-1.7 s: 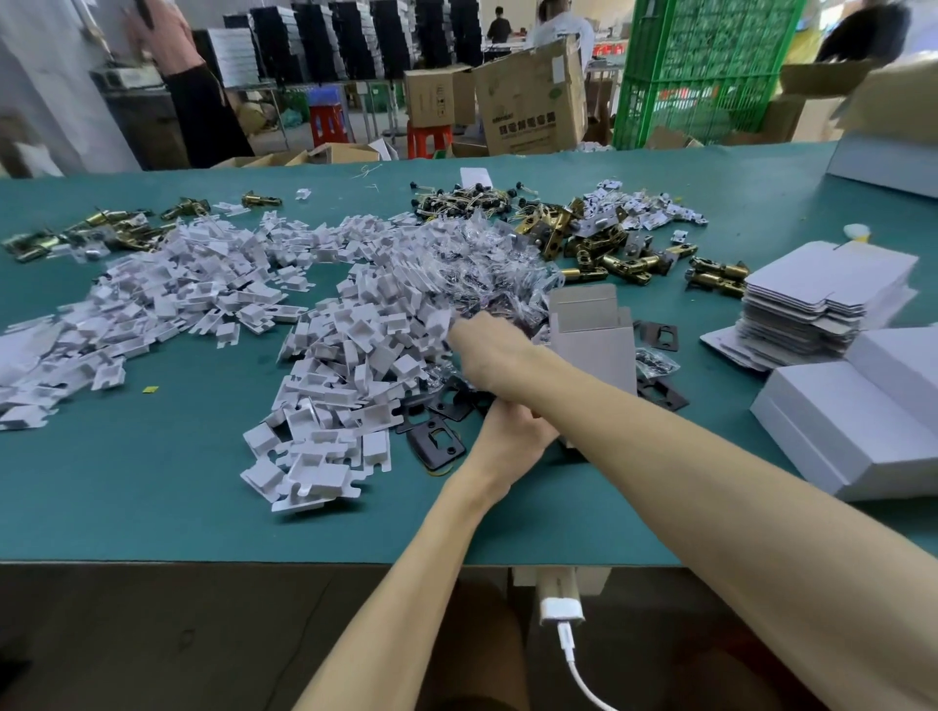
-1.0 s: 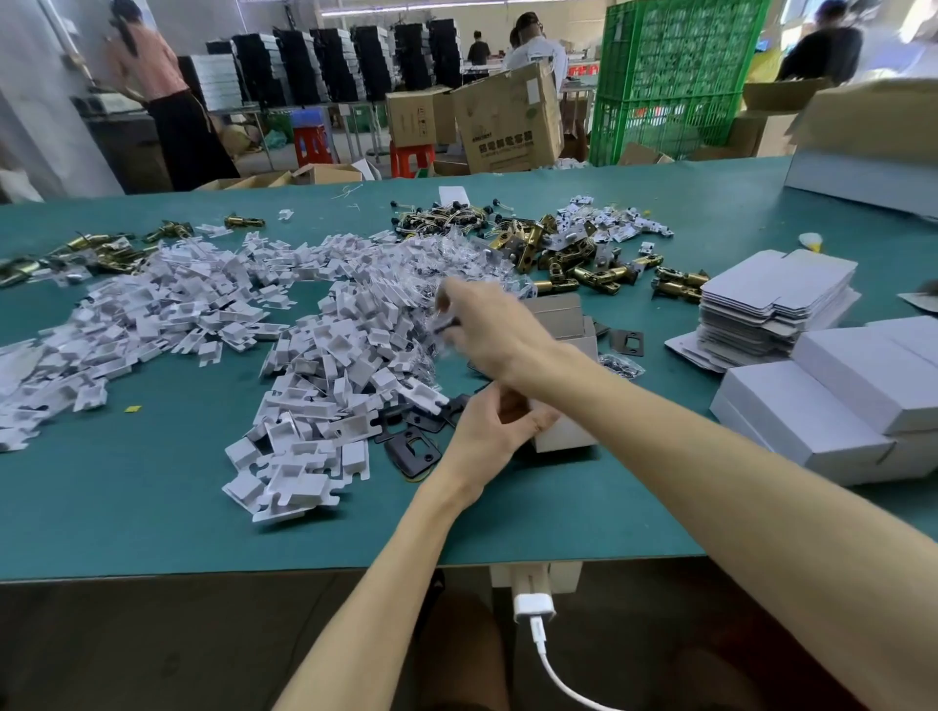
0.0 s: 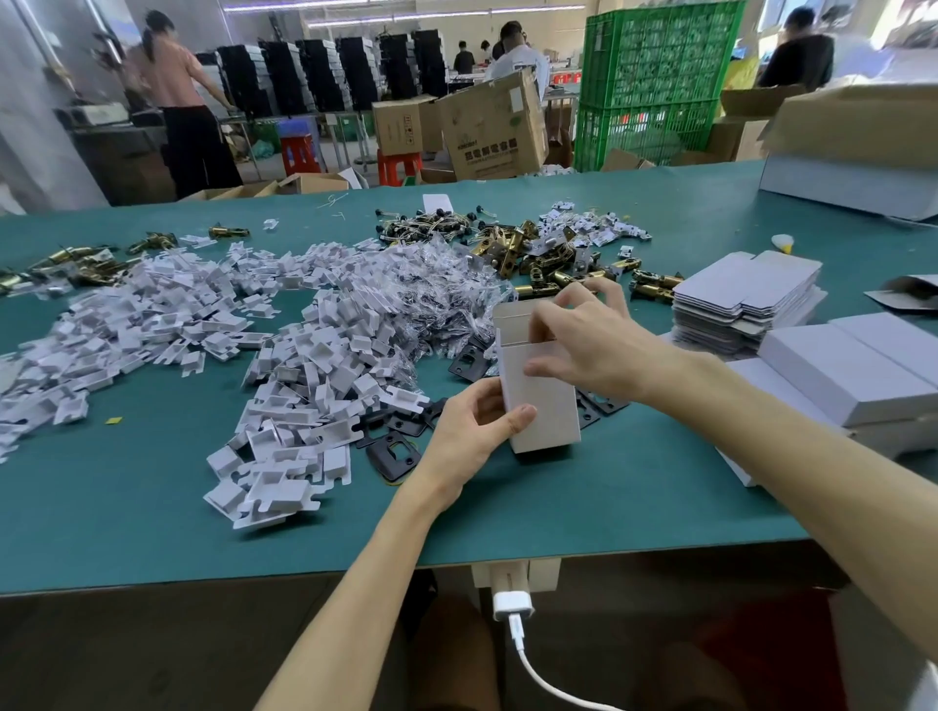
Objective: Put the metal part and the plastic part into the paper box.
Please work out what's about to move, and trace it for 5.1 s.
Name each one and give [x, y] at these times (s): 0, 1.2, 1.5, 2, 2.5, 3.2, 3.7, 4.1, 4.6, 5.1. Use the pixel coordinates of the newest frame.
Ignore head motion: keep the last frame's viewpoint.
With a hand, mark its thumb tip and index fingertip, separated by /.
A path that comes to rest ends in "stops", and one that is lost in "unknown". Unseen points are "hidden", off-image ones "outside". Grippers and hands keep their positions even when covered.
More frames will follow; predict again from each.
white paper box: [538, 387] [525, 420] [528, 437] [529, 441] [533, 445] [532, 447] [532, 453] [520, 448] [534, 443] [534, 447]
left hand: [530, 409]/[522, 383] [504, 381]/[507, 370] [494, 379]/[513, 383] [496, 384]/[521, 385] [501, 385]/[527, 389] [502, 375]/[515, 383] [509, 384]/[514, 389] [492, 390]/[492, 389] [499, 387]/[486, 400] [502, 391]/[492, 401]
right hand: [518, 357]/[539, 333] [540, 383]/[546, 369] [536, 389]/[537, 380] [537, 387]/[529, 385] [539, 387]/[526, 390] [534, 389]/[529, 390] [529, 396]/[539, 382] [514, 411]/[534, 386] [534, 401]/[523, 385] [536, 402]/[523, 391]

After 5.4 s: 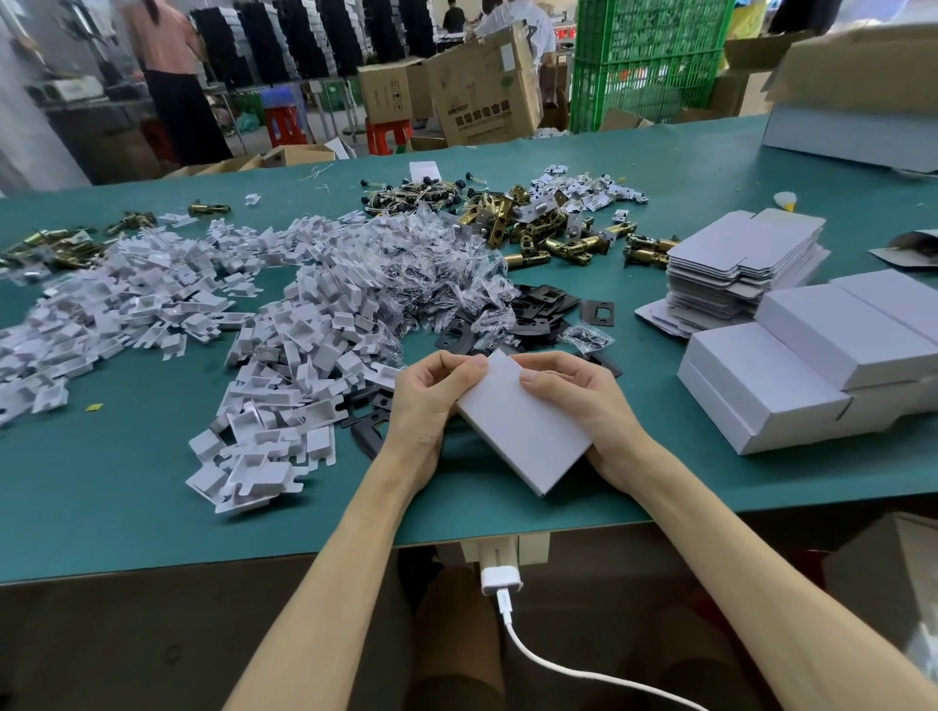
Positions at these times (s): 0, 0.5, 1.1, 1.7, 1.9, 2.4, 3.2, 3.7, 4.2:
white paper box: [522, 421] [523, 419] [525, 421] [526, 417] [527, 419] [531, 415] [526, 415] [736, 327] [780, 352]
left hand: [488, 364]/[482, 374] [482, 360]/[473, 378] [488, 363]/[484, 373] [503, 377]/[504, 348] [499, 378]/[503, 353] [493, 372]/[509, 353] [498, 367]/[513, 361] [484, 368]/[511, 372] [484, 370]/[511, 373]
right hand: [522, 376]/[511, 364] [522, 375]/[506, 356] [523, 373]/[514, 343] [528, 369]/[512, 346] [528, 369]/[512, 347] [533, 367]/[522, 352] [496, 437]/[529, 339] [711, 342]/[741, 331] [726, 348]/[707, 288]

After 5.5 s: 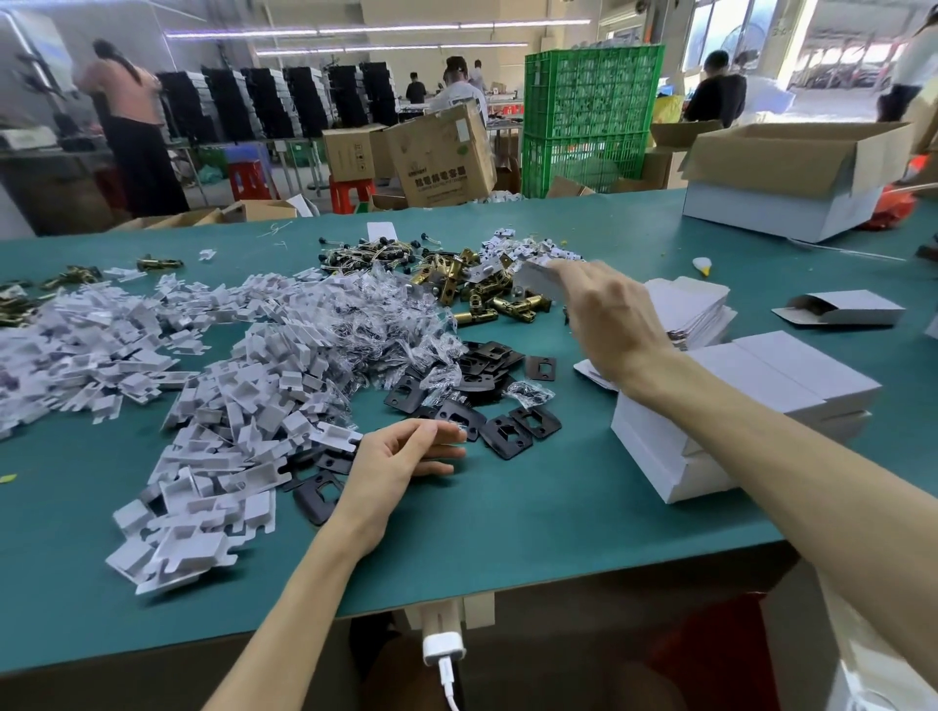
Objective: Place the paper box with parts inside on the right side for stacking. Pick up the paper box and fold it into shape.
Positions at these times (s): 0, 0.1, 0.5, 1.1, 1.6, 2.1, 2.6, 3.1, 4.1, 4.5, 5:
white paper box: [542, 280] [497, 295] [407, 378] [406, 381] [394, 398] [386, 403] [397, 402] [399, 413] [418, 429] [437, 438] [452, 446]
left hand: [428, 423]/[455, 430] [426, 419]/[455, 426] [388, 399]/[417, 408] [418, 405]/[427, 391] [440, 436]/[440, 390] [443, 448]/[431, 384] [424, 416]/[429, 400] [410, 410]/[414, 399] [385, 398]/[416, 408] [403, 405]/[406, 400] [429, 412]/[405, 375]
right hand: [589, 287]/[564, 271] [538, 288]/[524, 276] [479, 387]/[477, 374] [465, 412]/[474, 399] [458, 424]/[461, 400] [455, 420]/[457, 398] [446, 427]/[447, 413] [455, 418]/[440, 418] [459, 412]/[450, 449] [457, 405]/[452, 383] [453, 409]/[459, 376]

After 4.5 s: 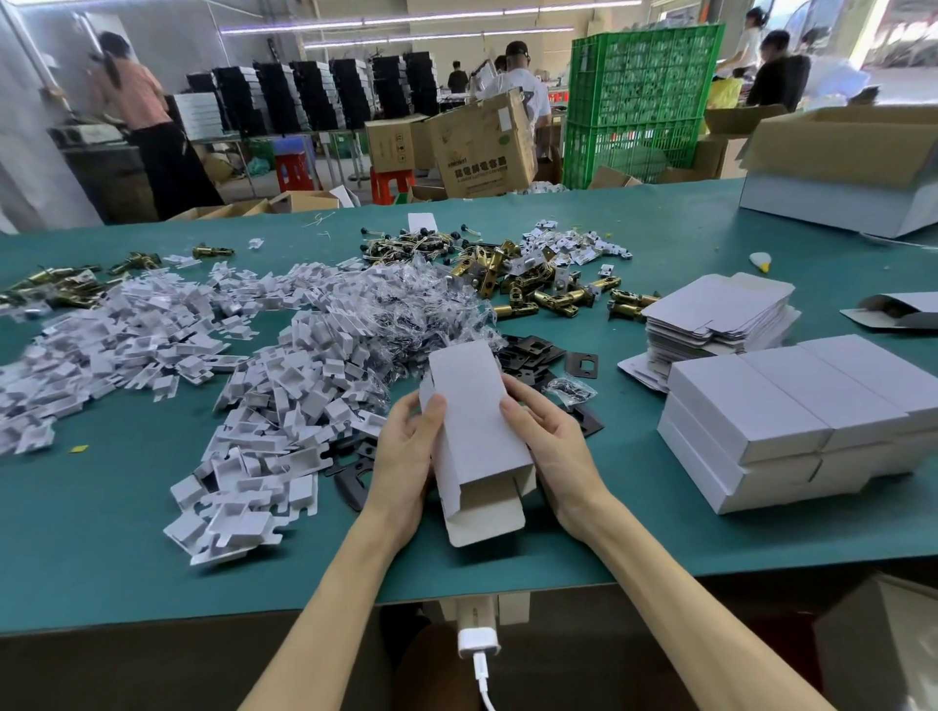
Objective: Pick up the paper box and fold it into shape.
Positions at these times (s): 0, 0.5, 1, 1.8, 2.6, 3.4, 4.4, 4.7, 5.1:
white paper box: [476, 432] [491, 441] [497, 467] [507, 485] [432, 401] [519, 397] [490, 408] [483, 409] [476, 414]
left hand: [444, 397]/[446, 393] [469, 406]/[446, 368] [454, 405]/[473, 427] [488, 423]/[484, 403] [374, 395]/[391, 389] [449, 427]/[467, 394] [412, 401]/[422, 391] [413, 394]/[437, 401] [400, 400]/[425, 406]
right hand: [499, 401]/[493, 377] [495, 404]/[500, 370] [500, 404]/[492, 417] [505, 403]/[501, 424] [477, 419]/[478, 407] [524, 391]/[520, 383] [497, 414]/[494, 402] [492, 417]/[490, 406] [480, 427]/[477, 419]

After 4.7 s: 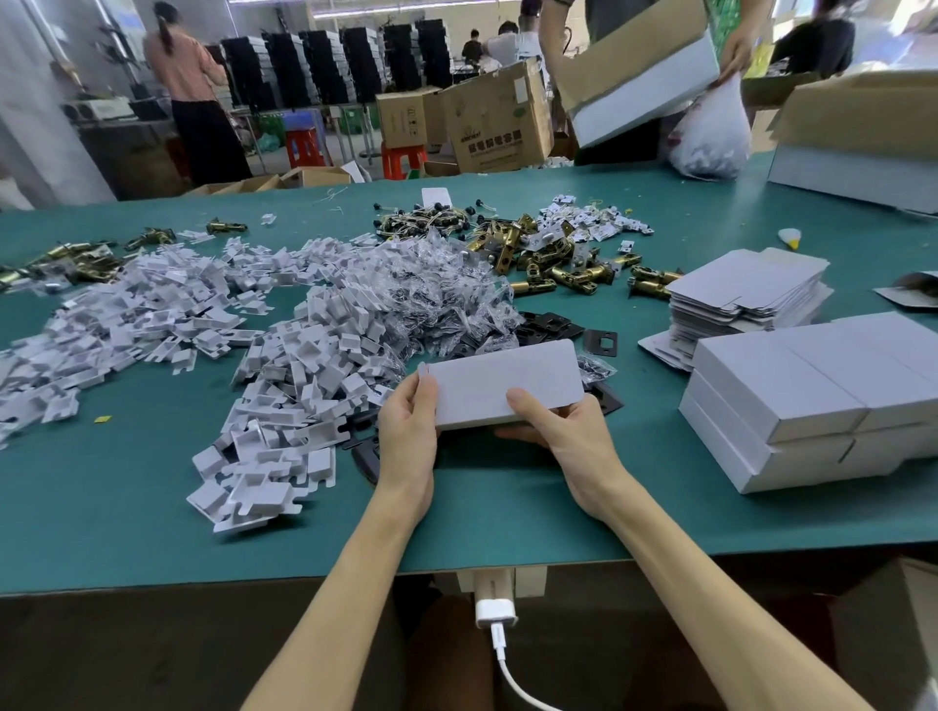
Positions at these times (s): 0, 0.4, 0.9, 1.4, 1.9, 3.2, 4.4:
white paper box: [501, 384] [495, 390] [505, 385] [512, 383] [514, 384] [526, 380] [457, 354]
left hand: [430, 369]/[455, 376] [417, 374]/[443, 381] [433, 377]/[447, 365] [435, 384]/[448, 358] [436, 378]/[435, 356] [459, 389]/[457, 359] [444, 363]/[459, 377]
right hand: [511, 393]/[509, 381] [498, 402]/[496, 394] [512, 392]/[511, 374] [516, 389]/[516, 371] [520, 388]/[521, 370] [518, 384]/[520, 366] [513, 373]/[515, 362]

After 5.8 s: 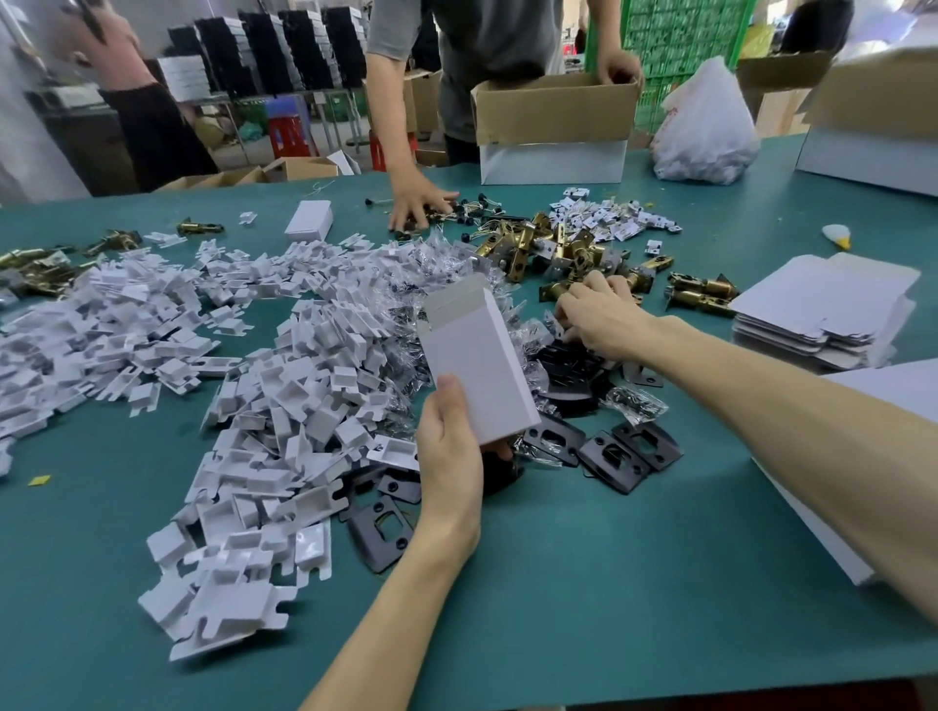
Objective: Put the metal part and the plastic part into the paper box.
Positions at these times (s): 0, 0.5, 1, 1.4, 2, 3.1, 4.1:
white paper box: [478, 364] [482, 363] [502, 368] [524, 375] [551, 410] [563, 438] [504, 404]
brass door latch: [564, 289] [580, 356] [625, 346] [610, 358] [637, 336] hidden hidden
left hand: [446, 373]/[477, 386] [449, 373]/[480, 387] [491, 383]/[489, 391] [536, 412]/[501, 380] [576, 442]/[557, 405] [579, 462]/[566, 431] [513, 400]/[512, 398]
right hand: [563, 329]/[565, 310] [559, 369]/[589, 357] [616, 301]/[603, 330] [608, 386]/[602, 366] [647, 302]/[658, 299] [534, 377]/[542, 381] [566, 491]/[572, 417]

